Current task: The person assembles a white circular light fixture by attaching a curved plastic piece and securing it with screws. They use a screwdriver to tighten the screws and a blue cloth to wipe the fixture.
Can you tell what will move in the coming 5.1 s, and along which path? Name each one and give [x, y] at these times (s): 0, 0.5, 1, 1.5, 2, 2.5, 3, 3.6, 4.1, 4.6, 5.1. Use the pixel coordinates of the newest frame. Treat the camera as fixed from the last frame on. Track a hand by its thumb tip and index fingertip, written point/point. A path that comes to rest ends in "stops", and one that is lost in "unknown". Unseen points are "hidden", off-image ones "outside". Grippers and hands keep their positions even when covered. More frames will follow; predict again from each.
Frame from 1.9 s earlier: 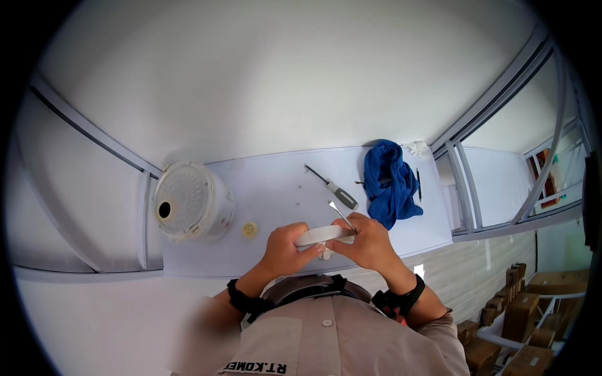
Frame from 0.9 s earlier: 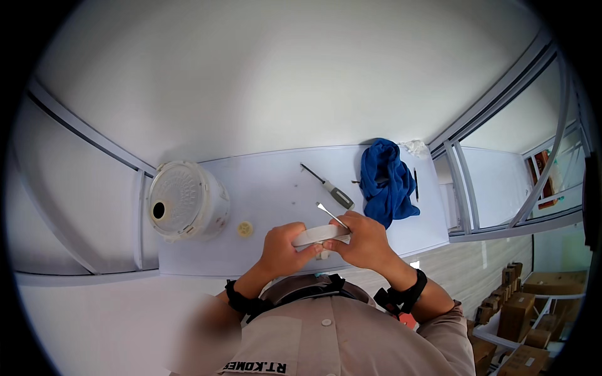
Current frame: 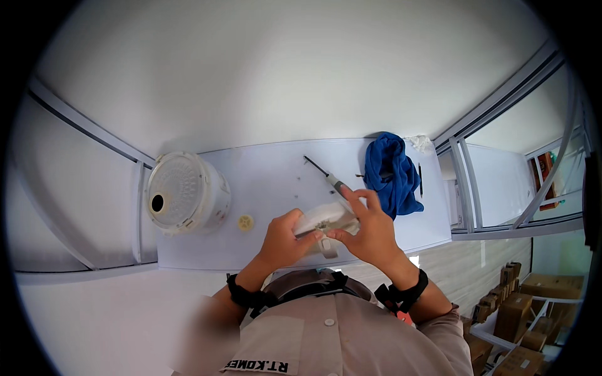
white round plastic lid: [325, 226] [329, 212] [331, 209] [335, 212] [325, 213] [313, 204] [319, 218] [329, 233] [326, 253] [319, 246] [313, 230]
flathead screwdriver with silver shaft: [325, 227] [339, 243] [338, 241] [333, 240] [327, 229] [370, 230] [381, 226] [367, 226] [342, 231] [338, 230] [367, 211]
left hand: [318, 234]/[304, 230] [318, 223]/[306, 216] [324, 221]/[307, 221] [327, 228]/[308, 211] [310, 219]/[296, 203] [266, 205]/[279, 190] [277, 223]/[300, 222] [301, 247]/[284, 225] [321, 255]/[316, 233] [317, 250]/[299, 244] [289, 207]/[292, 209]
right hand: [332, 230]/[346, 200] [336, 242]/[336, 211] [335, 244]/[337, 207] [329, 244]/[332, 205] [320, 238]/[329, 198] [345, 231]/[345, 213] [343, 240]/[348, 230] [342, 247]/[349, 238] [336, 260]/[334, 243] [325, 255]/[328, 227] [341, 220]/[351, 199]

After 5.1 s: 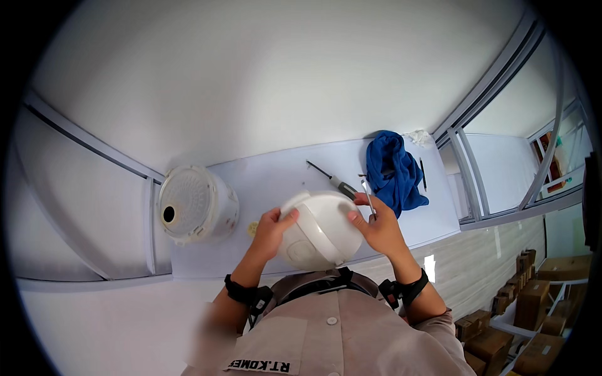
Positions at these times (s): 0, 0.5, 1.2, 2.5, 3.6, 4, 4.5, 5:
white round plastic lid: [320, 230] [308, 213] [306, 214] [318, 210] [315, 223] [326, 230] stops
flathead screwdriver with silver shaft: [371, 207] [370, 234] [376, 238] [365, 226] [355, 230] [361, 234] stops
left hand: [295, 211]/[298, 213] [266, 194]/[286, 192] [244, 216]/[261, 196] [306, 253]/[312, 202] [284, 232]/[302, 218] [298, 234]/[307, 227] [304, 233]/[301, 223] [269, 230]/[267, 223]
right hand: [346, 218]/[355, 198] [344, 240]/[344, 214] [349, 250]/[354, 217] [341, 214]/[335, 208] [346, 239]/[357, 226] [351, 246]/[361, 232] [354, 246]/[366, 228] [353, 246]/[368, 229]

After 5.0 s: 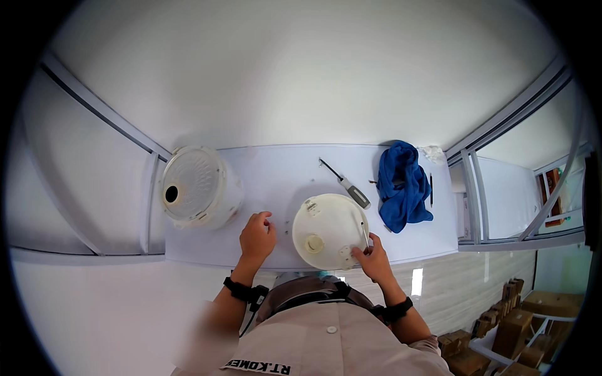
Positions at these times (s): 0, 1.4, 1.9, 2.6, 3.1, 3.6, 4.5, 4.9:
flathead screwdriver with silver shaft: [367, 243] [395, 251] [410, 239] [383, 231] [385, 240] stops
blue cloth: [403, 185] [403, 185] [403, 185] [403, 185] [403, 179] [415, 192] [388, 206] [392, 209]
left hand: [272, 223]/[270, 215] [341, 253]/[342, 249] [304, 216]/[299, 214] [282, 220]/[281, 216] [308, 216]/[299, 204] [312, 215]/[307, 206] [311, 220]/[307, 202] [310, 219]/[305, 204]
right hand: [353, 250]/[370, 235] [364, 248]/[378, 236] [374, 249]/[383, 235] [370, 231]/[370, 216] [389, 216]/[400, 202] [441, 210]/[446, 203] [333, 218]/[328, 201] [351, 233]/[355, 222]

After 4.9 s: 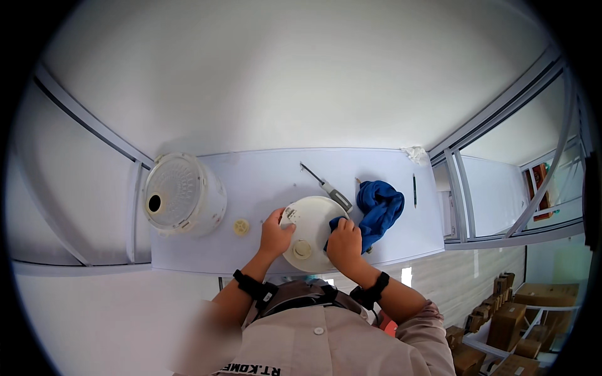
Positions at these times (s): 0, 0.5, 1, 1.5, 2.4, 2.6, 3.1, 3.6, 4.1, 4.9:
flathead screwdriver with silver shaft: [364, 245] [364, 245] [364, 245] [364, 245] [364, 245] [364, 245] [364, 245] [359, 253] [374, 236] [395, 242]
blue cloth: [374, 211] [368, 215] [374, 215] [366, 224] [364, 219] [391, 210] stops
left hand: [293, 225]/[287, 209] [292, 214]/[295, 213] [287, 213]/[288, 209] [287, 213]/[287, 210] [282, 213]/[280, 208] [283, 214]/[279, 207] [278, 218]/[270, 205] [261, 231]/[263, 220] [272, 231]/[276, 223] [293, 188]/[293, 182]
right hand: [335, 237]/[338, 226] [300, 245]/[293, 238] [327, 251]/[319, 244] [299, 262]/[287, 257] [368, 200]/[371, 192] [424, 190]/[431, 187] [382, 223]/[390, 209] [347, 260]/[348, 235] [370, 248]/[371, 233] [374, 258]/[379, 246]

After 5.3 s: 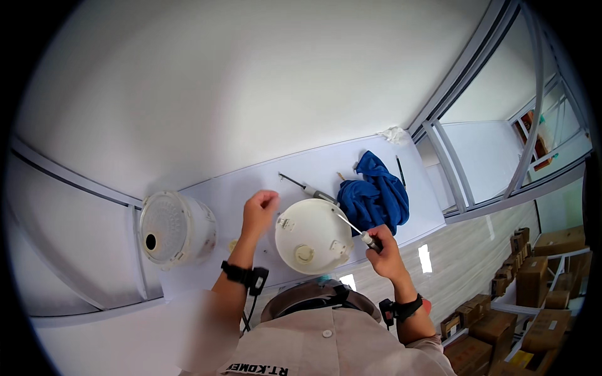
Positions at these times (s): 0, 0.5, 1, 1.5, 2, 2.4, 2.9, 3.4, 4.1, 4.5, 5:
flathead screwdriver with silver shaft: [364, 236] [337, 242] [339, 243] [347, 199] [336, 201] [333, 199] hidden hidden [304, 197] stops
gray-handled screwdriver with black shaft: [309, 190] [309, 190] [309, 190] [309, 190] [309, 190] [309, 190] [311, 189] [312, 191] [295, 212] [301, 207] [317, 207]
small metal screw: [277, 195] [290, 232] [285, 234] [293, 247] [280, 255] [279, 258] [289, 258] [287, 244] [262, 212] hidden hidden
left hand: [279, 201]/[278, 198] [284, 238]/[289, 232] [280, 238]/[286, 234] [289, 252]/[293, 245] [273, 257]/[277, 252] [274, 261]/[277, 255] [285, 262]/[287, 257] [280, 248]/[283, 243] [256, 215]/[259, 211] [254, 215]/[256, 213] [265, 217]/[265, 216]
right hand: [370, 250]/[368, 237] [354, 251]/[343, 237] [357, 251]/[348, 236] [358, 211]/[358, 196] [345, 201]/[343, 194] [331, 199]/[331, 196] [322, 202]/[327, 190] [326, 192]/[327, 186] [317, 211]/[315, 202] [322, 206]/[321, 198] [339, 210]/[338, 201]

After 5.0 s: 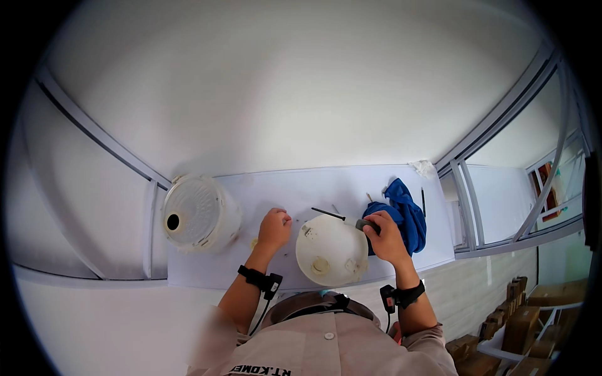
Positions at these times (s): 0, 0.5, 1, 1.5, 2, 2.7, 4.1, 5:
white round plastic lid: [331, 250] [331, 250] [331, 250] [331, 250] [332, 252] [332, 250] [327, 266] [327, 269]
gray-handled screwdriver with black shaft: [351, 221] [350, 237] [351, 252] [353, 264] [356, 257] [343, 250] [342, 246] [338, 244]
left hand: [290, 222]/[289, 221] [296, 224]/[297, 222] [299, 237]/[303, 232] [303, 245]/[308, 242] [311, 247]/[306, 232] [314, 242]/[300, 227] [317, 251]/[312, 230] [321, 250]/[320, 243]
right hand: [366, 228]/[366, 220] [364, 248]/[364, 239] [365, 263]/[365, 252] [366, 275]/[365, 260] [372, 274]/[376, 261] [357, 266]/[361, 254] [346, 248]/[353, 236] [342, 246]/[344, 228]

